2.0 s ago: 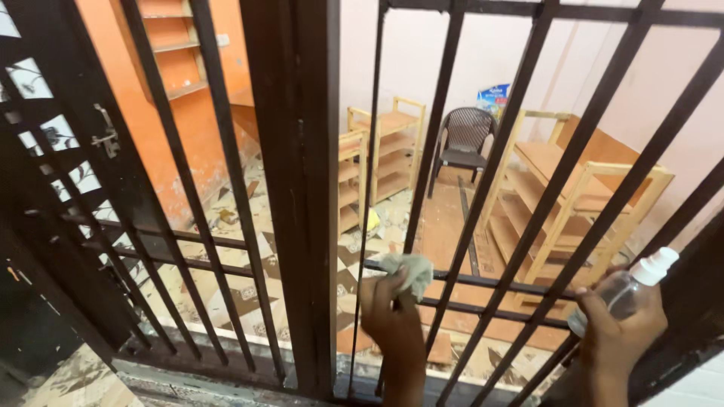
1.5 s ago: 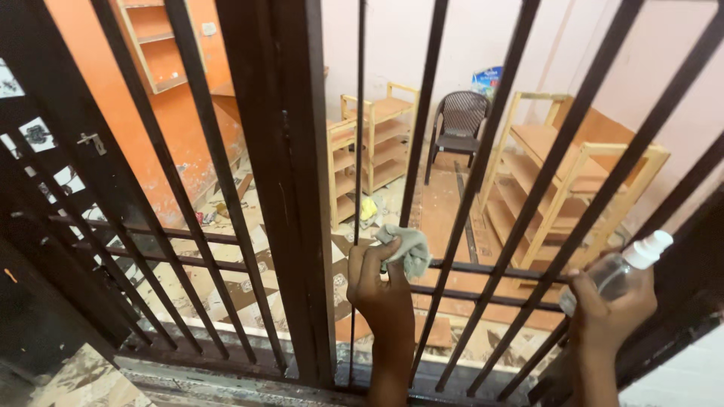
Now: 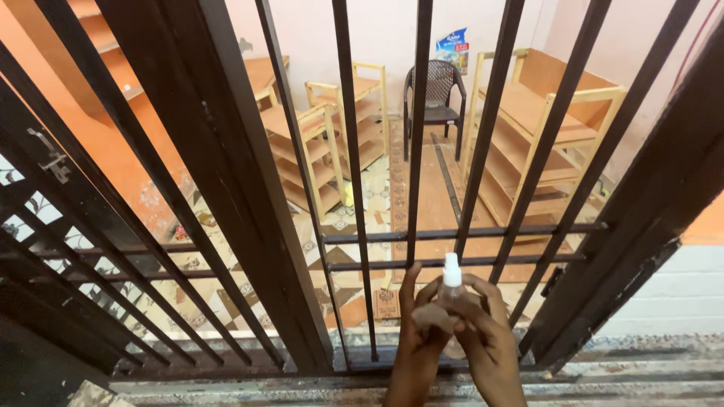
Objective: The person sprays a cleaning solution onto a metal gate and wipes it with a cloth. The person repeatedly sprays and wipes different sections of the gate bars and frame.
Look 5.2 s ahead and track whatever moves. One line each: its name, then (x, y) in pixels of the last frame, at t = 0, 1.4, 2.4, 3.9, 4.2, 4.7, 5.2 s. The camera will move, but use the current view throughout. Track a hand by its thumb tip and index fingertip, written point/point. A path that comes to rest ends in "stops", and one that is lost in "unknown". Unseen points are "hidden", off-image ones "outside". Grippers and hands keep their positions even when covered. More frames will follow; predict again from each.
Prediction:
clear spray bottle with white nozzle: (452, 301) (400, 350) (412, 353) (420, 348) (384, 350) (376, 351) (392, 331)
gray-green cloth: (433, 319) (507, 326) (515, 320) (532, 316) (529, 320) (514, 317) (484, 264)
left hand: (454, 319)/(420, 268) (419, 346)/(352, 301) (430, 350)/(375, 305) (437, 345)/(398, 302) (399, 342)/(355, 308) (392, 346)/(338, 313) (414, 325)/(368, 290)
right hand: (458, 319)/(446, 302) (517, 318)/(508, 309) (523, 314)/(518, 304) (543, 315)/(537, 305) (539, 321)/(531, 308) (527, 318)/(518, 307) (482, 282)/(495, 262)

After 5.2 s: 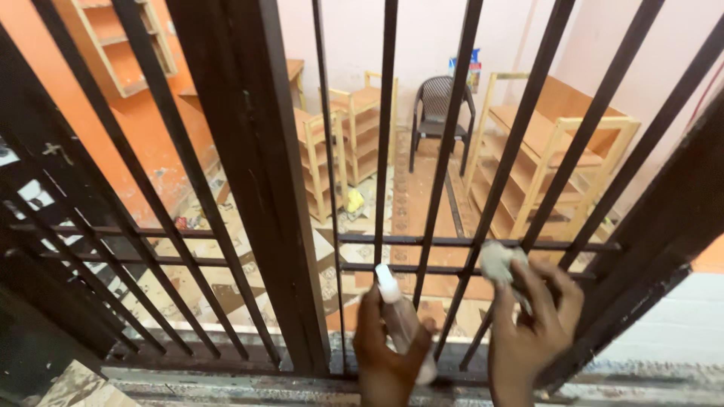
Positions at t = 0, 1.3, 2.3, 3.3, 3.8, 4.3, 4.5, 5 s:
clear spray bottle with white nozzle: (403, 322) (390, 268) (386, 270) (387, 283) (389, 281) (388, 274) stops
gray-green cloth: (501, 263) (480, 244) (428, 270) (422, 262) (480, 249) (518, 259) (521, 230) (509, 265)
left hand: (426, 318)/(382, 281) (408, 267)/(390, 242) (403, 274)/(398, 240) (404, 281)/(394, 248) (409, 273)/(391, 258) (406, 268)/(390, 252) (406, 268)/(392, 252) (404, 268)/(388, 245)
right hand: (497, 281)/(513, 262) (489, 259)/(488, 253) (431, 280)/(431, 273) (422, 275)/(421, 265) (494, 255)/(498, 241) (533, 285)/(538, 272) (528, 250)/(541, 235) (522, 279)/(528, 280)

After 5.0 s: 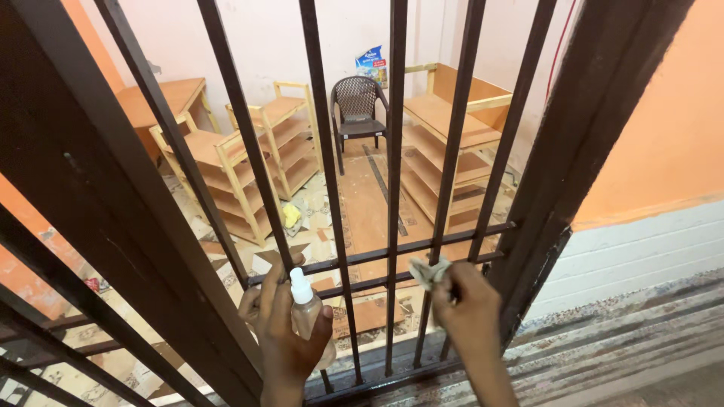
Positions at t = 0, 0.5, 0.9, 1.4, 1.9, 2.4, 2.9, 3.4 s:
gray-green cloth: (430, 272) (451, 273) (464, 233) (445, 250) (427, 283) (402, 283) (400, 299) (353, 300)
right hand: (444, 283)/(449, 283) (466, 285)/(473, 273) (484, 234)/(491, 221) (446, 263)/(451, 255) (422, 295)/(431, 288) (392, 297)/(394, 292) (391, 305)/(395, 301) (339, 317)/(341, 311)

